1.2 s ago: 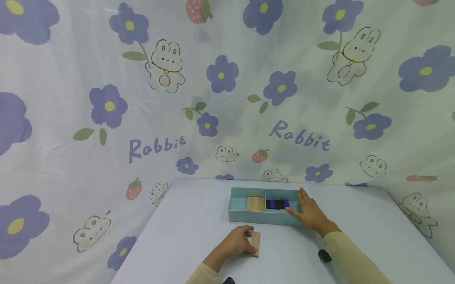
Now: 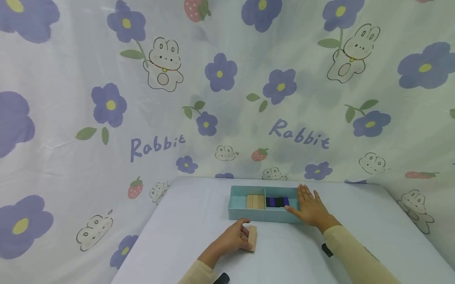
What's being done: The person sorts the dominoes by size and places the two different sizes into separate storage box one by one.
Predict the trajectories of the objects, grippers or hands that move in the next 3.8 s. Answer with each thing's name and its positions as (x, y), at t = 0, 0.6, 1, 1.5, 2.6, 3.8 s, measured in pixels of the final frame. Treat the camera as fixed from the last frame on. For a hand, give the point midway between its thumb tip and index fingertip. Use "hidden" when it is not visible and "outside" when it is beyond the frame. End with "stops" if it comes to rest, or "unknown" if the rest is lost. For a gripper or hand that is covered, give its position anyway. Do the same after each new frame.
large plain wooden domino: (252, 238) (245, 221) (242, 208) (242, 200) (246, 202) hidden
left hand: (243, 236) (237, 220) (233, 207) (233, 201) (235, 205) (236, 206)

